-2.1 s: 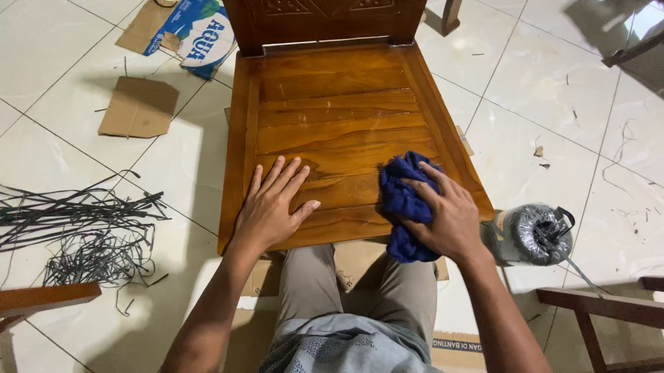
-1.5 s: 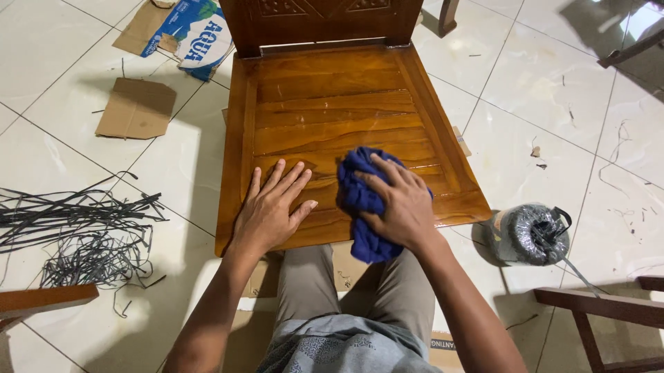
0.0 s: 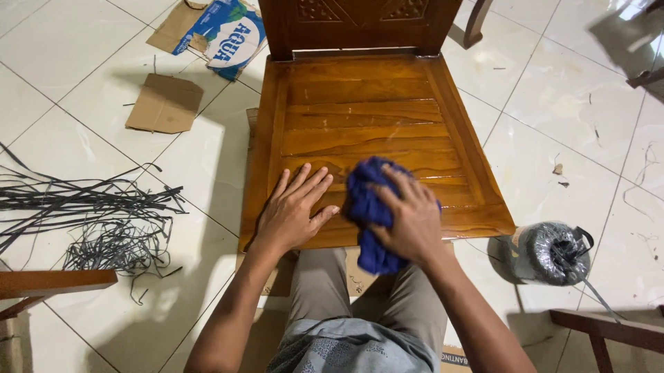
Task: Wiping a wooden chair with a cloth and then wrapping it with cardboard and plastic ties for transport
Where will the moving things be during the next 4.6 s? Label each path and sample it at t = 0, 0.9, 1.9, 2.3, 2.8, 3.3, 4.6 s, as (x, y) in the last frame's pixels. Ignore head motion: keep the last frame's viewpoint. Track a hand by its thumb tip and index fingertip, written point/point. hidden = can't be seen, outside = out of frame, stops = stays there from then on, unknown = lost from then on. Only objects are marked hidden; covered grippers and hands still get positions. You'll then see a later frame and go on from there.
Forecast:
dark blue cloth: (380, 212) (349, 209) (318, 166) (288, 200) (277, 222) (410, 190) (303, 110)
left hand: (335, 208)/(332, 177) (293, 204)/(282, 180) (275, 193)/(264, 170) (266, 190)/(251, 166) (238, 198)/(246, 171) (326, 227)/(314, 192) (314, 209)/(297, 180)
right hand: (371, 225)/(369, 187) (348, 225)/(343, 186) (308, 176)/(310, 141) (288, 217)/(274, 182) (266, 246)/(258, 207) (398, 193)/(413, 159) (294, 112)/(297, 83)

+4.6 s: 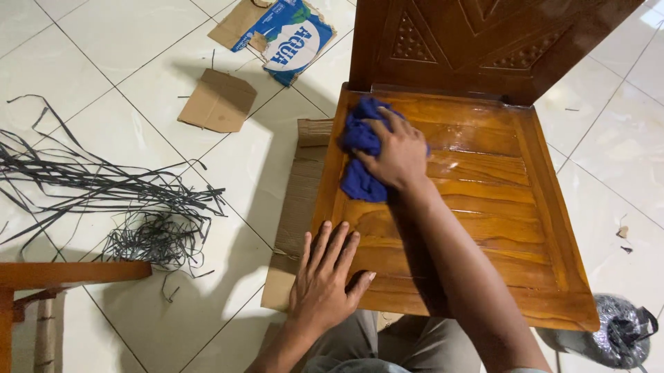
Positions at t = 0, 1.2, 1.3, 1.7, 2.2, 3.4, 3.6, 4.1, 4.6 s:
dark blue cloth: (368, 149) (419, 159) (411, 170) (495, 159) (451, 178) (496, 169) (458, 179) (488, 144) (462, 139)
left hand: (371, 274)/(355, 235) (393, 226)/(391, 190) stops
right hand: (358, 150)/(367, 118) (408, 166)/(420, 133) (401, 181)/(409, 144) (484, 161)/(512, 139) (440, 184)/(453, 151) (486, 172)/(510, 145) (448, 184)/(460, 148) (478, 143)/(499, 119) (450, 135)/(473, 110)

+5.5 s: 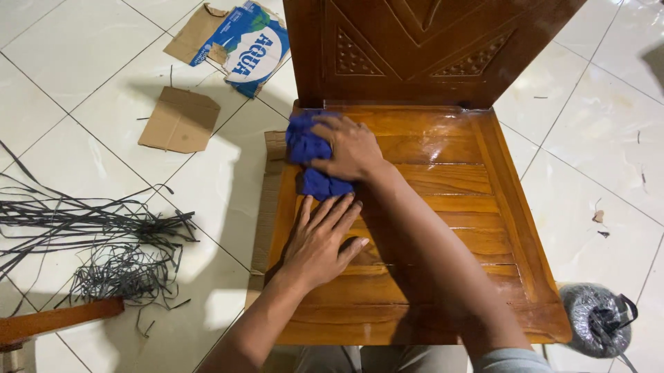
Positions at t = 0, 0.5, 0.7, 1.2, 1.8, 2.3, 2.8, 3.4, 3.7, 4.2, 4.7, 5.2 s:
dark blue cloth: (314, 153) (375, 158) (430, 146) (459, 175) (470, 174) (425, 221) (439, 197) (492, 57) (468, 82) (443, 80) (404, 78) (360, 79)
left hand: (368, 237)/(361, 204) (364, 236)/(363, 212) (364, 238)/(363, 211) (365, 239)/(361, 212) (364, 241)/(361, 214) (361, 221)/(363, 207) (408, 160)/(404, 132) (412, 167)/(401, 139) (414, 166)/(403, 138) (414, 167)/(402, 140) stops
right hand: (311, 164)/(313, 134) (371, 168)/(375, 134) (421, 155)/(439, 124) (454, 183)/(473, 151) (457, 177)/(484, 151) (416, 234)/(420, 190) (433, 210)/(431, 168) (459, 74)/(482, 56) (460, 94)/(450, 84) (437, 96)/(418, 89) (397, 97)/(376, 91) (359, 106)/(335, 98)

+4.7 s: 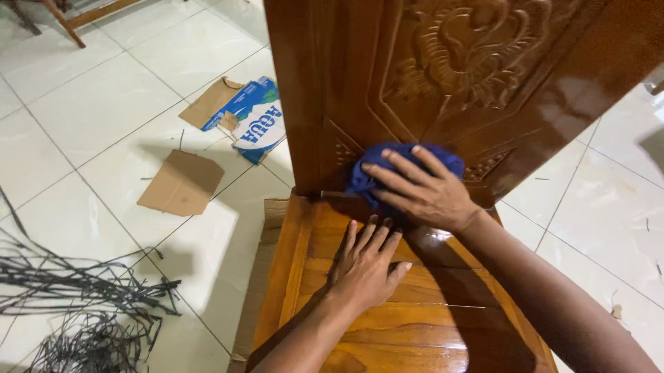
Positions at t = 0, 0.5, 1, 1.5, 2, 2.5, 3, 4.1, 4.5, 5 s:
dark blue cloth: (399, 175) (355, 173) (328, 176) (333, 155) (388, 137) (477, 105) (564, 72) outside outside outside
left hand: (407, 263)/(396, 232) (410, 263)/(397, 236) (406, 263)/(399, 231) (408, 268)/(399, 232) (409, 267)/(397, 236) (403, 265)/(392, 232) (402, 254)/(380, 215) (398, 234)/(381, 208) stops
right hand: (392, 192)/(370, 186) (352, 199)/(328, 190) (327, 200)/(300, 192) (325, 177)/(301, 169) (371, 151)/(356, 145) (452, 111)/(455, 115) (524, 88)/(547, 78) (527, 12)/outside outside outside

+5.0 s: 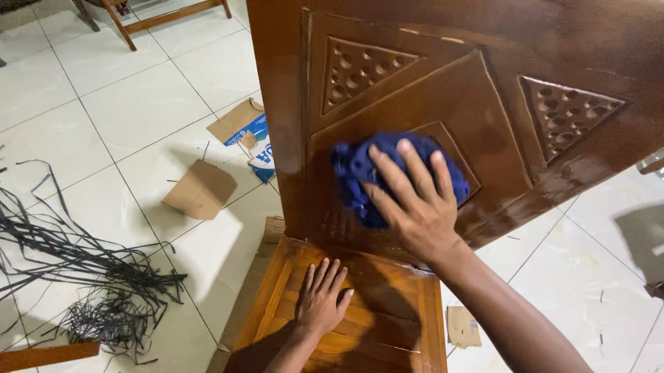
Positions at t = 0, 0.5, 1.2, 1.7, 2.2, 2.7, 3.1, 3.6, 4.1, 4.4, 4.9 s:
dark blue cloth: (394, 177) (331, 206) (314, 131) (374, 91) (453, 100) (571, 97) (552, 124) (518, 169) (505, 178) (440, 240) (523, 210)
right hand: (372, 186)/(366, 174) (325, 227)/(308, 211) (293, 147)/(274, 137) (333, 85)/(339, 86) (414, 86)/(433, 91) (533, 66)/(569, 62) (496, 122)/(542, 131) (476, 162)/(502, 162) (466, 170)/(489, 176) (417, 244)/(425, 239) (510, 204)/(550, 198)

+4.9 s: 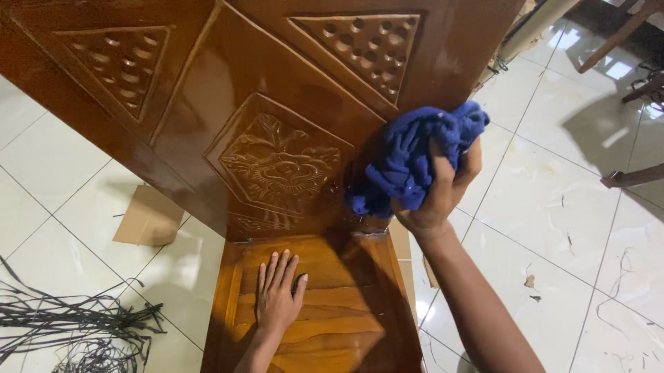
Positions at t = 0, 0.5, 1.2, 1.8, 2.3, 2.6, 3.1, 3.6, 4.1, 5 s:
dark blue cloth: (415, 159) (370, 247) (363, 271) (382, 258) (350, 267) (347, 268) (328, 267) (274, 261) (240, 258) (404, 341)
left hand: (306, 277)/(296, 257) (307, 278)/(298, 257) (309, 278)/(299, 256) (309, 277)/(298, 255) (309, 274)/(300, 255) (309, 275)/(300, 254) (301, 271)/(294, 254) (240, 273)/(231, 257) (206, 280)/(196, 260) (301, 368)/(296, 334)
right hand: (405, 155)/(431, 140) (360, 264)/(361, 243) (352, 278)/(359, 242) (379, 255)/(394, 230) (335, 272)/(348, 239) (339, 274)/(351, 242) (308, 275)/(320, 238) (252, 275)/(260, 236) (220, 276)/(215, 243) (389, 340)/(407, 316)

